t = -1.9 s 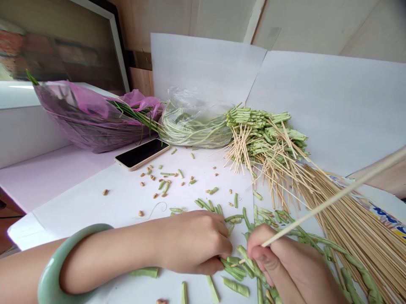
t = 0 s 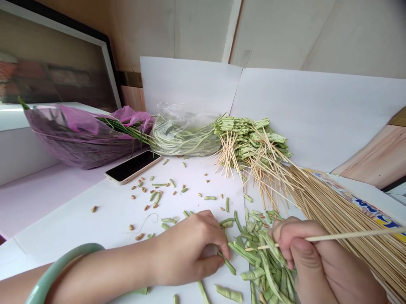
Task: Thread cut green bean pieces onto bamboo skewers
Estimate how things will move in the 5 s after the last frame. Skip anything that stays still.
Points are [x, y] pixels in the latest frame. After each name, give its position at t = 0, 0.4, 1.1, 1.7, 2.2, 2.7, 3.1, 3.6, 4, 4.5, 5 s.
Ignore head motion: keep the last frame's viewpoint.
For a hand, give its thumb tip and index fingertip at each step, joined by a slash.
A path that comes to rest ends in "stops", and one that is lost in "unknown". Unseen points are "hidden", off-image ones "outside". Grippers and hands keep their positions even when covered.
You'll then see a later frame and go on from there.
bamboo skewer: [320, 239] [310, 238] [302, 234] [303, 218] [306, 224] [306, 234] [303, 235] [304, 266] [301, 239] [299, 251] [301, 256]
left hand: [219, 262]/[235, 269] [214, 270]/[236, 245] [211, 272]/[234, 250] [217, 272]/[232, 246] [215, 276]/[231, 253] [217, 274]/[231, 258] [215, 271]/[232, 257] [213, 269]/[231, 258] [219, 277]/[222, 269] [218, 278]/[221, 273] [217, 277]/[223, 273]
right hand: [290, 235]/[279, 252] [272, 243]/[267, 267] [256, 242]/[256, 268] [266, 227]/[263, 252] [265, 236]/[262, 259] [270, 242]/[267, 266] [266, 245]/[264, 269] [267, 260]/[260, 277] [274, 243]/[268, 266] [266, 252]/[264, 273] [264, 256]/[260, 274]

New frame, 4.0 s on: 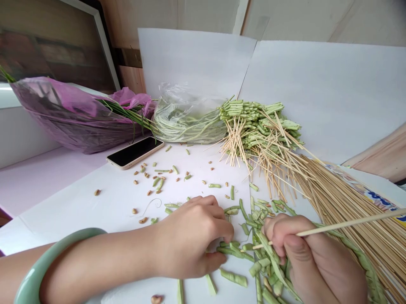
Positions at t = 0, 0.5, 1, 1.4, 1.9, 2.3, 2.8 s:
bamboo skewer: [320, 230] [319, 243] [323, 248] [324, 243] [316, 273] [317, 243] [314, 219]
small bunch of cut green bean pieces: [233, 250] [232, 252] [232, 251] [233, 253] [231, 259] [231, 258] [230, 245]
left hand: [223, 261]/[227, 254] [222, 262]/[225, 257] [221, 261]/[227, 257] [219, 258]/[228, 258] [219, 260]/[227, 262] [219, 269]/[230, 251] [219, 256]/[224, 249]
right hand: [288, 233]/[278, 255] [280, 242]/[274, 262] [277, 246]/[270, 263] [273, 244]/[271, 267] [271, 258]/[272, 286] [268, 249]/[267, 269] [287, 223]/[280, 247]

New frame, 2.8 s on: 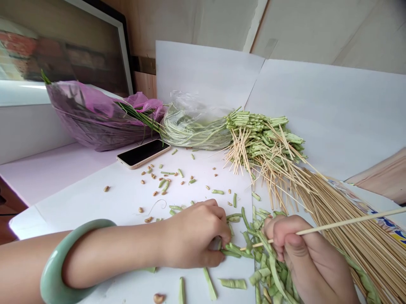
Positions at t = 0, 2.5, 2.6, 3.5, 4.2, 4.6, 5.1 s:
bamboo skewer: [316, 230] [316, 232] [317, 231] [307, 219] [268, 190] [257, 203] [249, 202]
small bunch of cut green bean pieces: [232, 251] [233, 259] [232, 260] [233, 216] [215, 187] [215, 185] [217, 178]
left hand: [221, 261]/[226, 255] [222, 270]/[219, 260] [222, 270]/[221, 261] [244, 227]/[229, 226] [221, 184]/[212, 191] [223, 182]/[216, 193] [227, 180]/[225, 187]
right hand: [290, 231]/[282, 254] [254, 244]/[258, 271] [255, 244]/[258, 272] [284, 211]/[272, 218] [291, 202]/[314, 187] [281, 220]/[267, 208] [263, 215]/[255, 211]

